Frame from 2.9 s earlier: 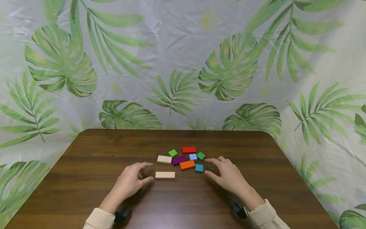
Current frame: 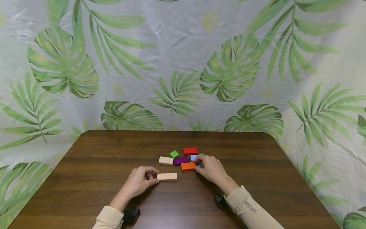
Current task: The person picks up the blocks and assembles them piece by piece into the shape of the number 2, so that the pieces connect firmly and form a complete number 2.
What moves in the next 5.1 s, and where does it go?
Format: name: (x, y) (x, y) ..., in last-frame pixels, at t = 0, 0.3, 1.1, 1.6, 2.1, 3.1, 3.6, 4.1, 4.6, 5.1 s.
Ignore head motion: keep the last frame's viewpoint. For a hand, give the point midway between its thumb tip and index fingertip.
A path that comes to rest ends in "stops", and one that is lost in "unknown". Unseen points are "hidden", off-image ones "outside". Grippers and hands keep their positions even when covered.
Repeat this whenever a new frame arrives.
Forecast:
long natural wood block: (167, 177) (168, 180) (168, 189) stops
orange rectangular block: (189, 167) (188, 166) (189, 166) (188, 166) (186, 169) (190, 178) (191, 184) (190, 186) (187, 187) (187, 188)
left hand: (163, 177) (163, 179) (164, 189) stops
right hand: (196, 165) (197, 165) (196, 165) (196, 165) (194, 167) (198, 177) (200, 182) (198, 185) (196, 186) (195, 187)

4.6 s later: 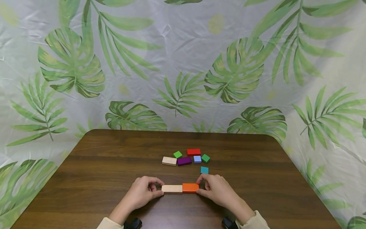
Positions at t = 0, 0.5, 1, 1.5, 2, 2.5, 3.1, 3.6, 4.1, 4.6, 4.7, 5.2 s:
right hand: (199, 187) (199, 188) (199, 188) (199, 189) (200, 184) (200, 169) (193, 161) (190, 160) (190, 161) (191, 162) stops

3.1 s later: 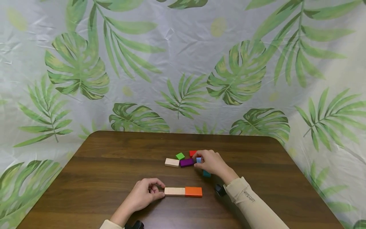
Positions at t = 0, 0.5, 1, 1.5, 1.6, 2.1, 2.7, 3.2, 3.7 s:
purple rectangular block: (187, 163) (187, 163) (187, 163) (187, 164) (188, 163) (189, 166) (190, 167) (183, 171) (175, 175)
right hand: (196, 162) (193, 161) (192, 162) (194, 163) (194, 164) (196, 165) (197, 165) (189, 169) (182, 173)

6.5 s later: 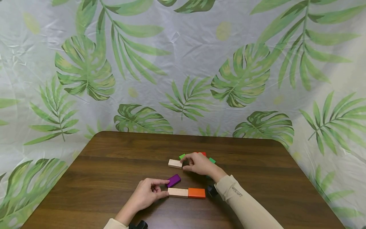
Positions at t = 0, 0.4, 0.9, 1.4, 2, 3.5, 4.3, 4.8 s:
shorter natural wood block: (176, 163) (176, 164) (175, 163) (176, 165) (181, 164) (186, 170) (185, 173) (184, 173)
right hand: (184, 165) (181, 163) (181, 164) (183, 163) (187, 164) (193, 167) (192, 170) (191, 169)

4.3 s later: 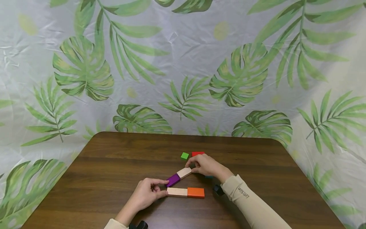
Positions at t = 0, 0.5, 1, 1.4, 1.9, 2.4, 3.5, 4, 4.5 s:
teal square block: (209, 175) (209, 175) (209, 175) (209, 175) (209, 175) (209, 173) (207, 172) (201, 170) (197, 166)
right hand: (191, 169) (190, 169) (192, 167) (201, 165) (208, 169) (211, 171) (211, 173) (205, 170) (201, 167)

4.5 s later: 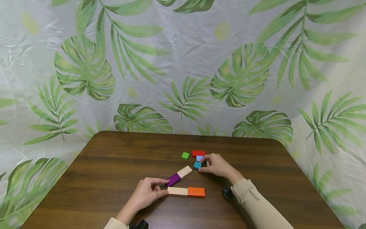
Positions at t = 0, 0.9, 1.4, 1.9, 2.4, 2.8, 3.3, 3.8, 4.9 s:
right hand: (201, 166) (196, 165) (196, 165) (196, 165) (202, 161) (209, 159) (203, 159) (201, 157) (199, 156)

